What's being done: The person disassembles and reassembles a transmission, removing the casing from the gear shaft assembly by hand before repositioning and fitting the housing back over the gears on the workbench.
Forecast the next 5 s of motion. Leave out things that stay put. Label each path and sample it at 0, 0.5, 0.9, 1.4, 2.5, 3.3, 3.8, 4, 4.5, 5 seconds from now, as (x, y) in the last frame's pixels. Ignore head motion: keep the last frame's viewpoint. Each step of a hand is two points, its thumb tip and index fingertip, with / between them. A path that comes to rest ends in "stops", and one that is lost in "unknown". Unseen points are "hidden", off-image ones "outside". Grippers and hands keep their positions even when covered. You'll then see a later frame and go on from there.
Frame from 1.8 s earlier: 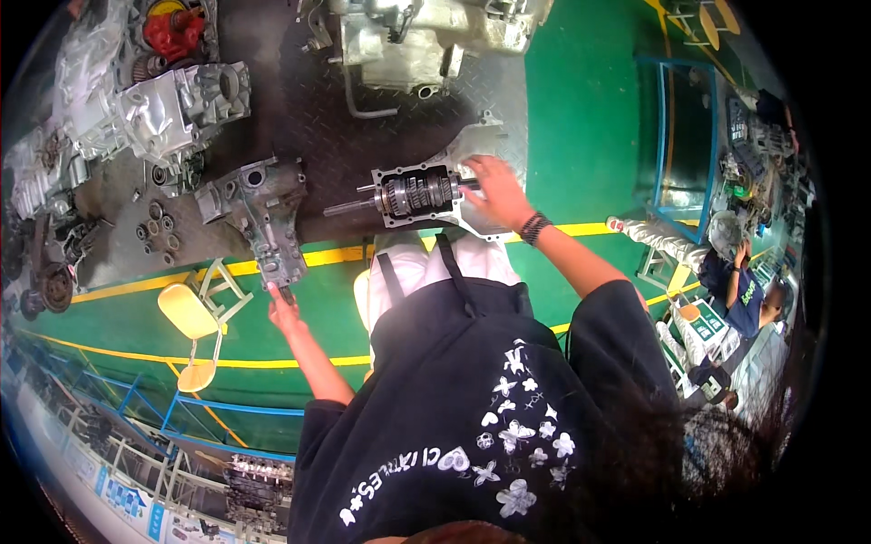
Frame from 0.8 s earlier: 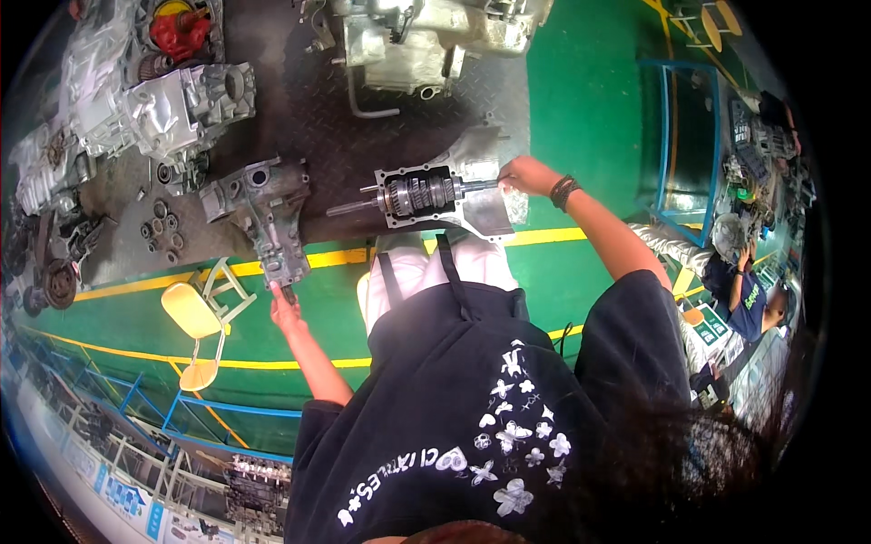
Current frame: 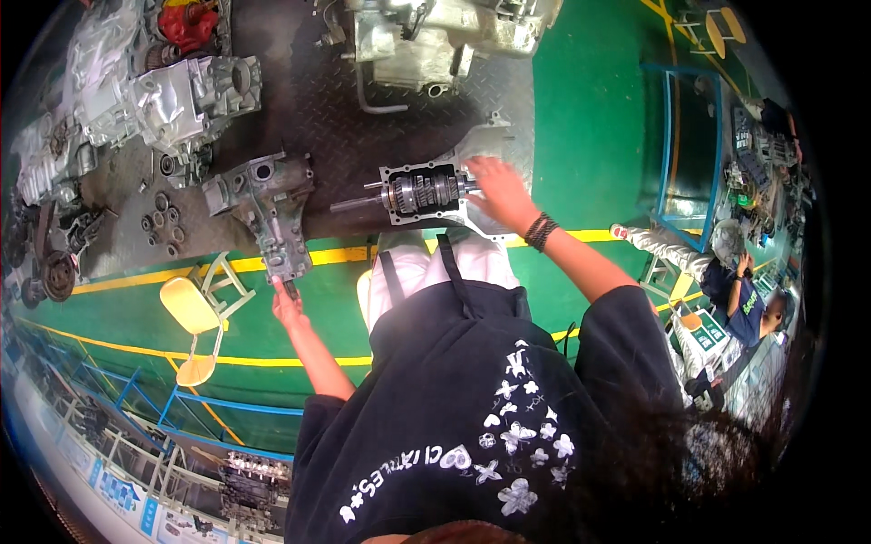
grey aluminium transmission casing half: (269, 207) (271, 209) (272, 207) (273, 222) (447, 212) (467, 189) stops
left hand: (275, 272)/(286, 283) (276, 273)/(287, 284) (278, 271)/(289, 280) (285, 269)/(285, 282) (370, 262)/(336, 240) (392, 224)/(359, 201) (393, 224)/(362, 199) (391, 223)/(364, 198) (390, 219)/(362, 195) (390, 216)/(363, 193)
right hand: (471, 192)/(468, 155) (452, 202)/(439, 170) (460, 186)/(458, 158) (228, 185)/(225, 153) (522, 189)/(526, 199) (545, 192)/(546, 202) (547, 200)/(549, 213) (545, 203)/(548, 215) (545, 191)/(546, 203) (544, 193)/(550, 207)

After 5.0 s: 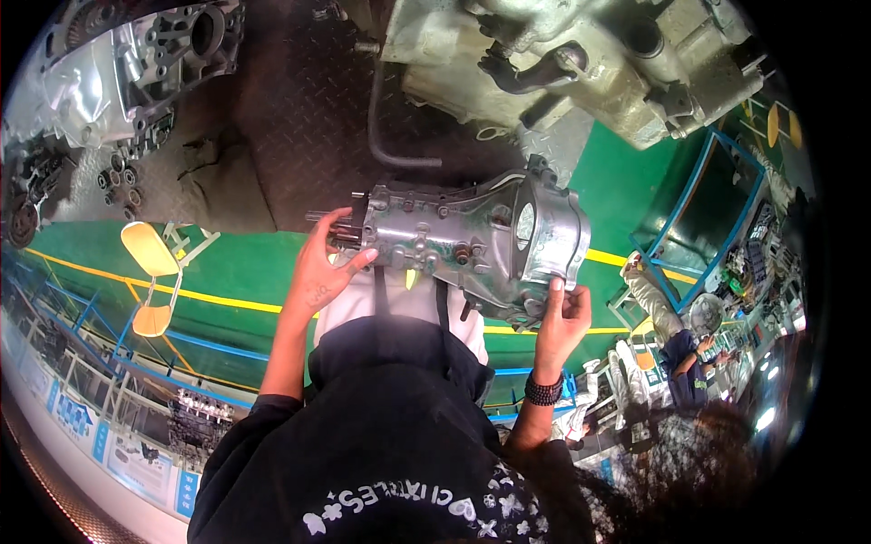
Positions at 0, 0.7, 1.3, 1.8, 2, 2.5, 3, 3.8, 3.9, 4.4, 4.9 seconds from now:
grey aluminium transmission casing half: (478, 241) (476, 249) (477, 244) (478, 238) (479, 234) (483, 233) (483, 225) (483, 230) (483, 230) (494, 235) (511, 227)
steel gear shaft assembly: (320, 216) (320, 216) (320, 216) (320, 216) (320, 216) (320, 216) (320, 216) (320, 216) (320, 216) (334, 218) (347, 219)
left hand: (376, 251)/(348, 208) (375, 265)/(349, 216) (376, 258)/(349, 211) (383, 252)/(350, 204) (384, 248)/(350, 196) (410, 207)/(385, 174) (400, 190)/(392, 168) (404, 199)/(406, 181) (405, 203)/(407, 184) (338, 196)/(343, 191) (324, 191)/(336, 194)
right hand: (560, 276)/(558, 290) (546, 308)/(558, 298) (555, 291)/(561, 290) (556, 276)/(562, 271) (559, 268)/(560, 262) (548, 255)/(547, 258) (546, 245)/(555, 241) (565, 270)/(565, 261) (565, 270)/(566, 260) (587, 275)/(577, 254) (591, 260)/(591, 248)

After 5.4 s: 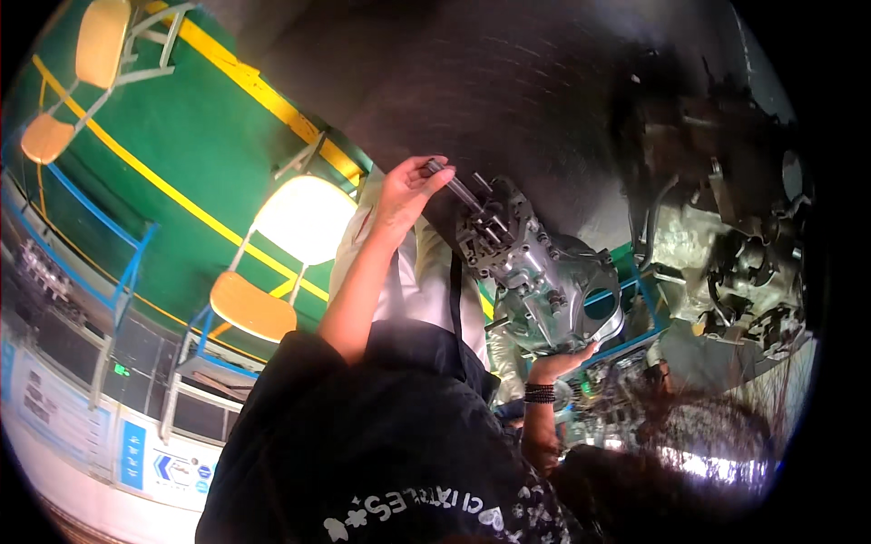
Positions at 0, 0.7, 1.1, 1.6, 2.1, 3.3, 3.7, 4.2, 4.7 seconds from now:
grey aluminium transmission casing half: (547, 283) (548, 286) (559, 291) (555, 289) (558, 287) (553, 286) (554, 284) (548, 288) (578, 269)
left hand: (449, 171)/(443, 156) (478, 245)/(476, 216) (499, 265)/(492, 240) (494, 259)/(487, 240) (489, 257)/(484, 239) (473, 254)/(485, 235) (504, 275)/(483, 239) (515, 256)/(483, 229) (424, 215)/(425, 200)
right hand: (594, 342)/(596, 332) (617, 334)/(614, 310) (618, 337)/(615, 311) (590, 342)/(620, 344) (598, 349)/(622, 345) (619, 332)/(623, 313) (613, 335)/(622, 318) (606, 339)/(614, 322) (608, 343)/(616, 318)

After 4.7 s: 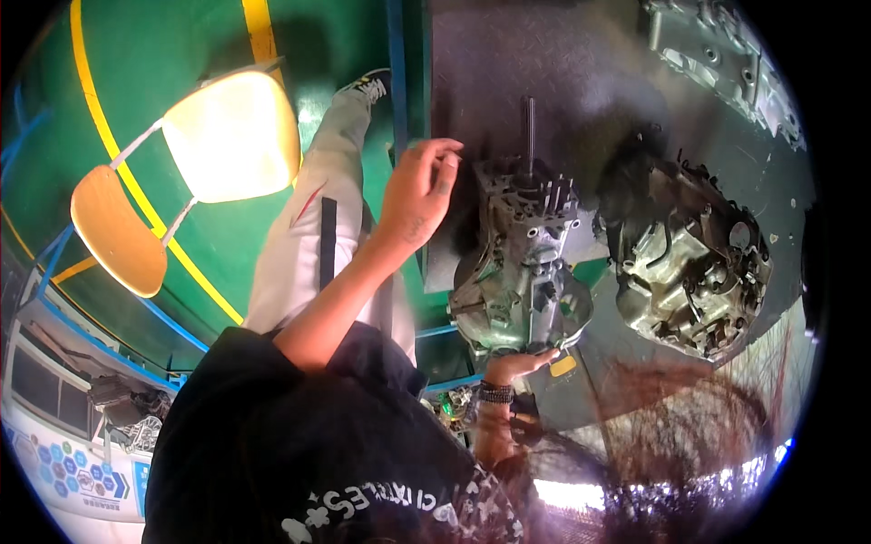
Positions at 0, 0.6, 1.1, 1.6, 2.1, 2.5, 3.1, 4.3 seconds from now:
grey aluminium transmission casing half: (528, 276) (534, 265) (538, 263) (520, 273) (518, 269) (517, 273) (514, 272) (532, 304)
left hand: (458, 153)/(454, 141) (467, 310)/(469, 277) (471, 304)/(457, 267) (468, 308)/(455, 257) (468, 310)/(460, 258) (467, 309)/(456, 259) (470, 312)/(458, 257) (459, 326)/(453, 292)
right hand: (558, 349)/(556, 329) (568, 335)/(560, 312) (578, 334)/(562, 321) (519, 209)/(584, 180) (513, 206)/(584, 178) stops

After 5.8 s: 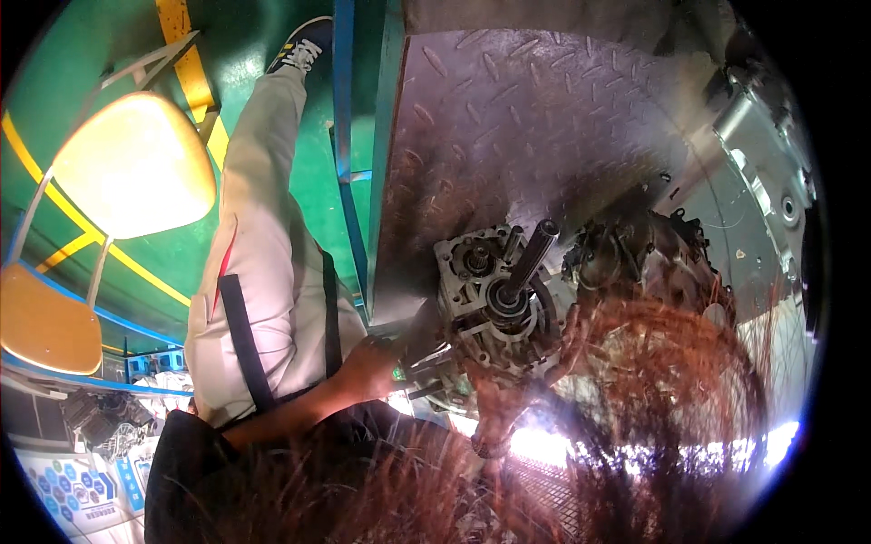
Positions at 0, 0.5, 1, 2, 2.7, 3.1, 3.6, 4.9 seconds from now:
grey aluminium transmission casing half: (490, 356) (492, 351) (489, 345) (473, 340) (469, 350) (474, 355) (472, 343) (498, 309)
left hand: (416, 380)/(409, 337) (419, 379)/(421, 339) (419, 374)/(419, 333) (419, 367)/(418, 315) (455, 306)/(445, 271) (470, 302)/(461, 273) (458, 276)/(459, 260) (185, 260)/(194, 247)

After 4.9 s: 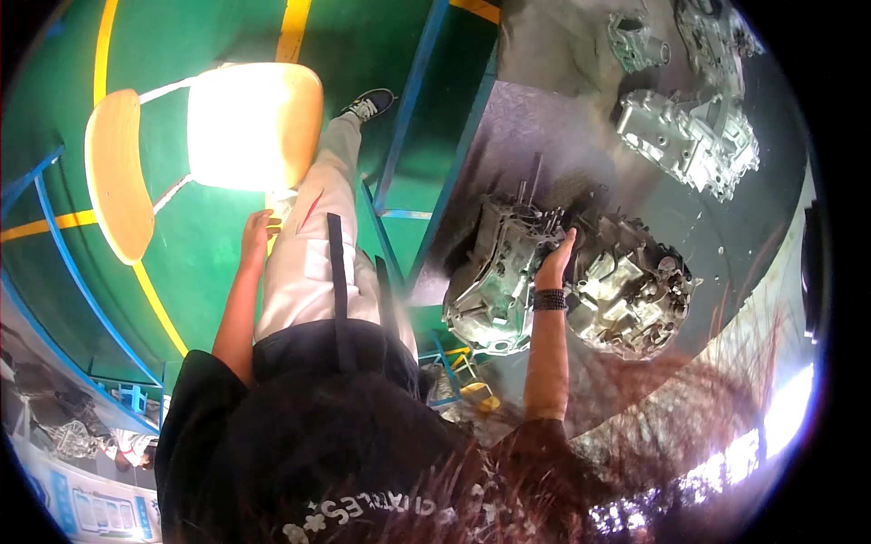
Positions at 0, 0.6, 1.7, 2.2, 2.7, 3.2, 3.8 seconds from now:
grey aluminium transmission casing half: (506, 275) (495, 289) (493, 286) (485, 288) (479, 274) stops
left hand: (263, 209)/(269, 207) (494, 191)/(475, 187) (441, 176)/(457, 180) (439, 169)/(450, 173) (447, 158)/(451, 160) (460, 162)/(460, 161) (458, 154)/(462, 157)
right hand: (576, 224)/(555, 216) (544, 219)/(521, 222) (537, 209)/(514, 211) (539, 206)/(515, 209) (542, 199)/(522, 197) (542, 198)/(518, 198) (548, 202)/(522, 201)

